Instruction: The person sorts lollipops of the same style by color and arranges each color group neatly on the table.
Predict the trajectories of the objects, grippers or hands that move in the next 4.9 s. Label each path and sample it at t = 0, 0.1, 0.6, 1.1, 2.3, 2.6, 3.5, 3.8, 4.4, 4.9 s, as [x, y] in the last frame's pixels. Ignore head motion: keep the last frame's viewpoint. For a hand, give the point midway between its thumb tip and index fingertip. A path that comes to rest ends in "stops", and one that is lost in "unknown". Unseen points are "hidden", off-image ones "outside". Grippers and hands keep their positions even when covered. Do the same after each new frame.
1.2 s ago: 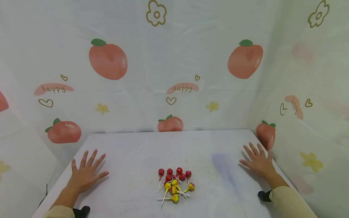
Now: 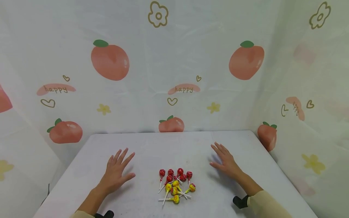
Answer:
red lollipop: [162, 174] [162, 174] [162, 174] [162, 174] [163, 173] [162, 173] [150, 159] [146, 157] stops
red lollipop: [171, 173] [171, 173] [171, 173] [171, 173] [170, 172] [170, 172] [170, 172] [170, 172] [171, 171] [171, 162]
left hand: [131, 165] [134, 165] [144, 162] [156, 163] [162, 172] [162, 173] [149, 159] [145, 157] stops
right hand: [209, 155] [207, 156] [194, 156] [182, 160] [167, 172] [167, 174] [167, 174] [167, 174] [168, 174] [168, 165]

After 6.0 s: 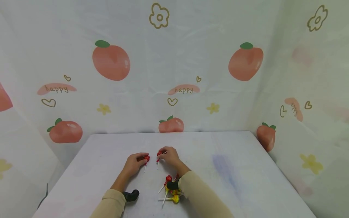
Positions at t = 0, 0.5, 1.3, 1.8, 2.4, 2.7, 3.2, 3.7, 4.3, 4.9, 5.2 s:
red lollipop: [159, 155] [154, 157] stops
red lollipop: [168, 179] [168, 179] [168, 179] [168, 179] [168, 179] [168, 179] [168, 179] [168, 179] [168, 169] [164, 156] [163, 155]
right hand: [156, 156] [151, 157] [150, 159] [152, 158] [157, 160] [161, 166] [163, 177] [164, 180] [164, 171] [160, 158] [158, 156]

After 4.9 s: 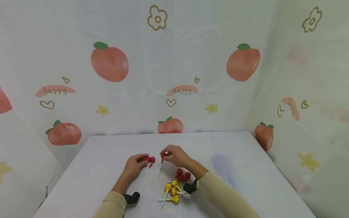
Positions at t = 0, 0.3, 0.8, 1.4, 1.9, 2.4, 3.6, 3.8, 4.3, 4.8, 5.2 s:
right hand: [159, 159] [157, 157] [155, 158] [154, 159] [154, 159] [154, 159] [172, 163] [173, 167] [175, 172] [174, 171] [173, 167]

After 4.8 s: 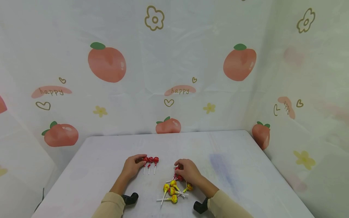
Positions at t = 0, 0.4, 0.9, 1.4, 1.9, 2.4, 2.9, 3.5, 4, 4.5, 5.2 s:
red lollipop: [177, 170] [176, 166] [171, 155] [165, 154] [163, 157] stops
right hand: [172, 171] [172, 167] [167, 156] [162, 156] [159, 158] [159, 159] [158, 160] [159, 159] [164, 157] [174, 166] [175, 178]

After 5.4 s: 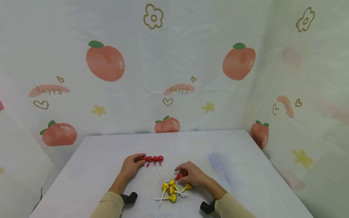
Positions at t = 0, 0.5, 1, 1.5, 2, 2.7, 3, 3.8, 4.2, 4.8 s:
red lollipop: [180, 176] [179, 165] [174, 153] [171, 153] [167, 157] stops
right hand: [174, 177] [175, 166] [171, 155] [166, 153] [164, 157] [162, 159] [163, 159] [170, 159] [177, 166] [180, 174]

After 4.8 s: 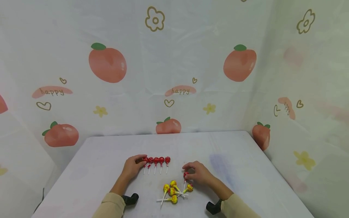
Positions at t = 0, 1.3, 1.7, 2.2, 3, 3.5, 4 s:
red lollipop: [186, 175] [176, 157] [174, 158] stops
right hand: [181, 175] [172, 157] [170, 158] [169, 159] [168, 159] [169, 157] [169, 169]

